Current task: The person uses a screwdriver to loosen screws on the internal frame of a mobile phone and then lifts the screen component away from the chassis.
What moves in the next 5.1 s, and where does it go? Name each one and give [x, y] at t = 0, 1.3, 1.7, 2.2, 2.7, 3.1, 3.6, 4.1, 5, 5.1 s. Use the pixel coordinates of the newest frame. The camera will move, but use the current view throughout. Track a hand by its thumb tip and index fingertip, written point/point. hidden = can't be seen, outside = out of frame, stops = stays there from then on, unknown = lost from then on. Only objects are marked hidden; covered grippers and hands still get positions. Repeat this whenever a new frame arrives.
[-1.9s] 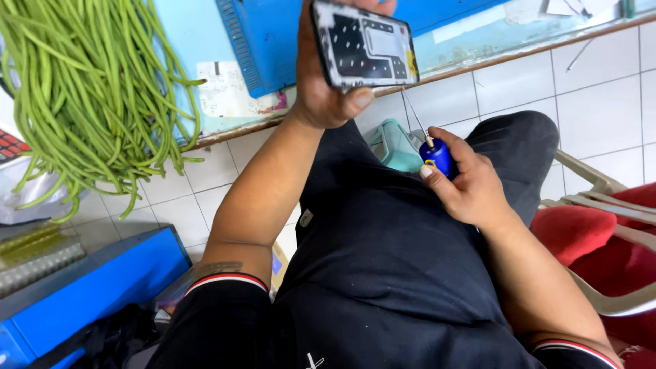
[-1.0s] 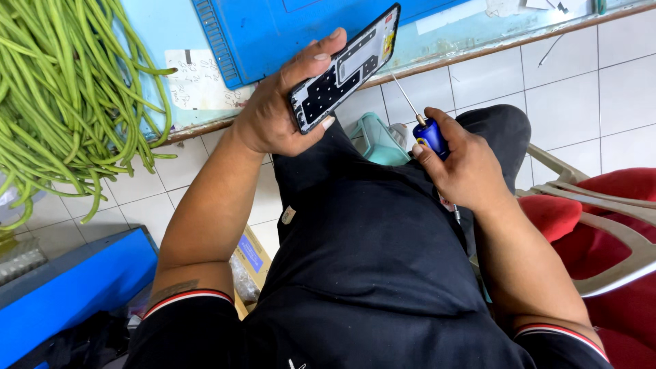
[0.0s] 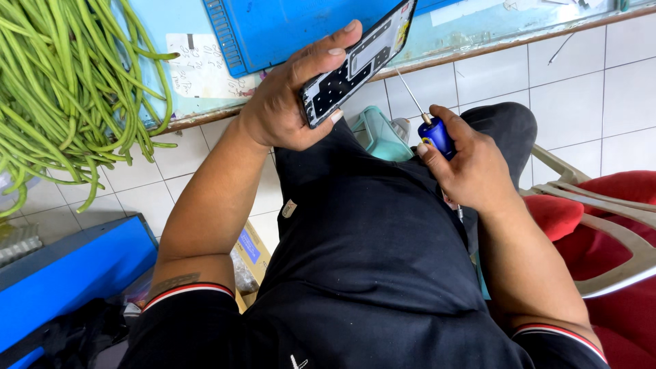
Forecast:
blue electric screwdriver: [438, 138] [437, 139] [444, 134] [446, 136] [435, 143] [435, 140] [434, 141] [423, 149] [417, 157] [420, 154]
left hand: [339, 103]/[341, 57] [344, 102]/[345, 68] [339, 100]/[338, 54] [343, 104]/[348, 68] [348, 104]/[353, 78] stops
right hand: [419, 149]/[431, 109] [420, 149]/[430, 111] [426, 144]/[441, 106] [428, 144]/[442, 116] [419, 153]/[429, 120] [417, 149]/[430, 118] [416, 149]/[429, 118] [407, 160]/[417, 126] [403, 167]/[412, 133] [404, 164]/[414, 131]

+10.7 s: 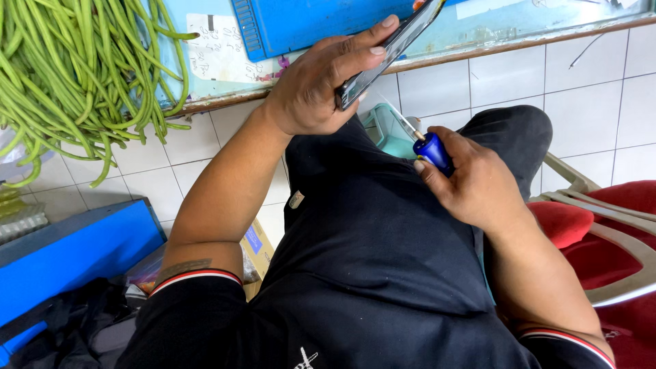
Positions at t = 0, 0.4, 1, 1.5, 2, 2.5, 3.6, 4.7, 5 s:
blue electric screwdriver: [435, 154] [442, 147] [419, 166] stops
right hand: [415, 166]/[426, 131] [424, 157]/[436, 125] [404, 179]/[413, 141] stops

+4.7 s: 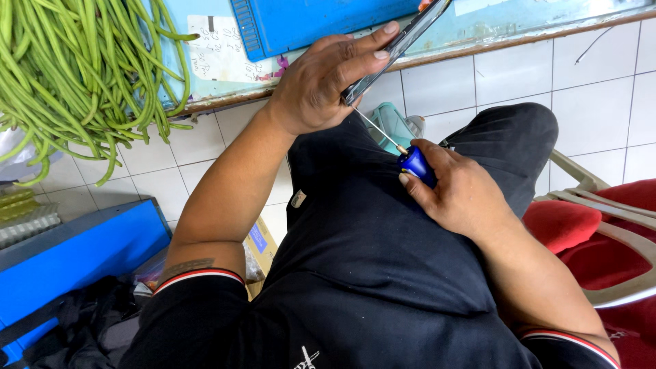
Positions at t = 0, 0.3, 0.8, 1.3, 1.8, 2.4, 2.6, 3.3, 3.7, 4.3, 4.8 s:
opened phone chassis: [397, 48] [397, 50] [398, 48] [322, 116] [400, 164] [408, 141] [352, 82] [416, 107] [422, 92] [328, 34] [341, 22]
blue electric screwdriver: [418, 166] [421, 164] [425, 166] [499, 196] [491, 202] [486, 192] [489, 180] [439, 177] [444, 156] [460, 155] [443, 153]
left hand: [374, 79]/[380, 61] [376, 80]/[380, 63] [377, 79]/[378, 52] [248, 78]/[362, 20] [352, 86]/[500, 109] [371, 65]/[461, 81] [366, 12]/[404, 54] [397, 50]/[441, 44] [410, 191]/[384, 44] [322, 83]/outside [280, 35]/outside
right hand: [404, 177]/[415, 139] [404, 175]/[417, 138] [413, 175]/[424, 138] [486, 216]/[485, 163] [482, 224]/[480, 172] [477, 209]/[479, 164] [478, 197]/[485, 157] [441, 195]/[425, 141] [444, 172]/[430, 109] [454, 162]/[444, 113] [433, 164]/[437, 129]

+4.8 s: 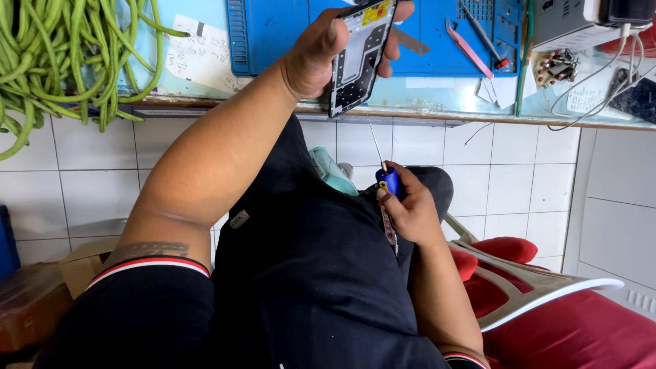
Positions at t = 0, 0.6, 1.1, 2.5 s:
opened phone chassis: [362, 55] [373, 68] [370, 71] [359, 77]
left hand: [328, 45]/[406, 13] [349, 88]/[416, 48] [335, 82]/[412, 61] [343, 69]/[397, 67]
right hand: [382, 192]/[386, 165] [381, 181]/[392, 153] [377, 180]/[388, 153] [373, 177]/[388, 150]

